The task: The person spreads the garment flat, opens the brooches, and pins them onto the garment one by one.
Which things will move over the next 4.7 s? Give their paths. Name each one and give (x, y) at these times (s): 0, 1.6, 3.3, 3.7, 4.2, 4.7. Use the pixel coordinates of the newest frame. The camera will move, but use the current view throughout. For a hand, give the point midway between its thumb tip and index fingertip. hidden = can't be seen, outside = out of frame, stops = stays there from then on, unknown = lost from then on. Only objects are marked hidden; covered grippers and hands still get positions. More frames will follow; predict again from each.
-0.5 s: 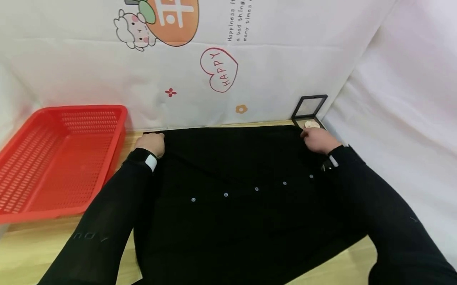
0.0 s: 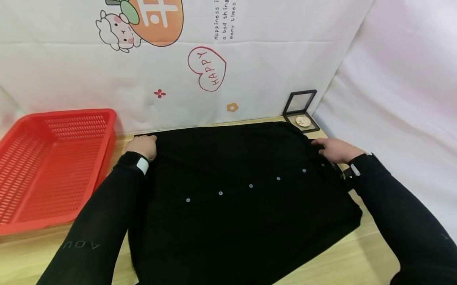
left hand: (157, 144) (157, 145) (187, 266) outside outside (164, 257)

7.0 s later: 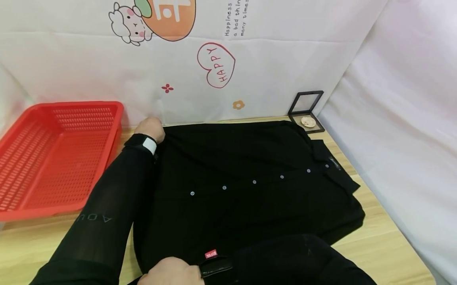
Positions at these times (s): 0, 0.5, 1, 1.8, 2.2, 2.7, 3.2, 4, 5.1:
left hand: (163, 134) (166, 135) (190, 135) (191, 139) (191, 140) unknown
right hand: (203, 273) (200, 240) (320, 139) unknown

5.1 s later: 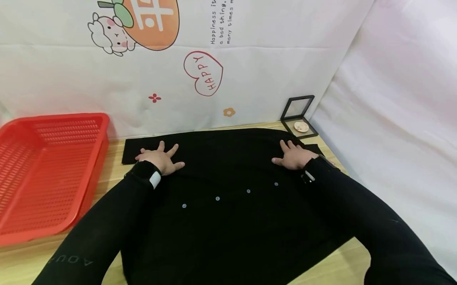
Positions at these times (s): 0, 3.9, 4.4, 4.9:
right hand: (281, 150) (320, 177) (306, 182) (306, 164)

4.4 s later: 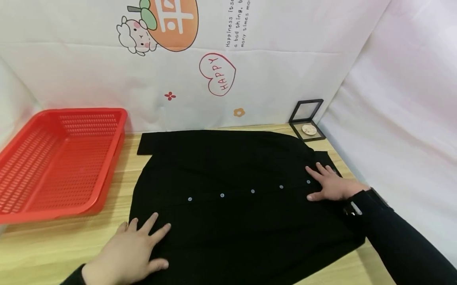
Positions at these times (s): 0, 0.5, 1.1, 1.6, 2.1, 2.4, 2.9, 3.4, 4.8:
left hand: (175, 243) (193, 178) (191, 158) (188, 160) (196, 221) (190, 246) (188, 248) (187, 193) unknown
right hand: (312, 181) (312, 164) (308, 153) (307, 154) (317, 175) (319, 180) (318, 180) (321, 154) (313, 133)

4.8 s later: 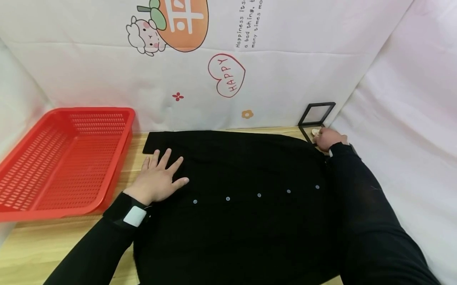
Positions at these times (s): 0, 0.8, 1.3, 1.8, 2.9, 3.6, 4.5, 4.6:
round cream pin brooch: (316, 132) (299, 130) (259, 139) (220, 167) (212, 187) (207, 185) stops
right hand: (323, 137) (311, 125) (272, 136) (235, 164) (219, 189) (215, 187) (216, 186) (216, 181)

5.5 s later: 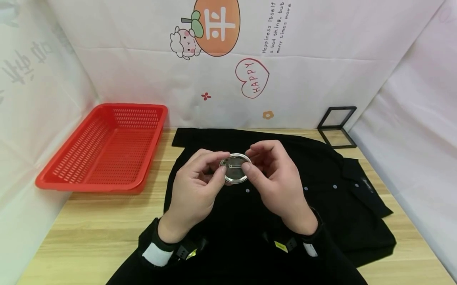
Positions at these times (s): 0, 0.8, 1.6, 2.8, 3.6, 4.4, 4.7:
round cream pin brooch: (236, 169) (233, 169) (231, 171) (233, 166) (257, 153) (315, 144) (312, 148)
left hand: (234, 163) (230, 163) (232, 166) (244, 181) (255, 150) (297, 158) (301, 162)
right hand: (248, 161) (240, 164) (241, 168) (248, 162) (268, 150) (324, 144) (320, 147)

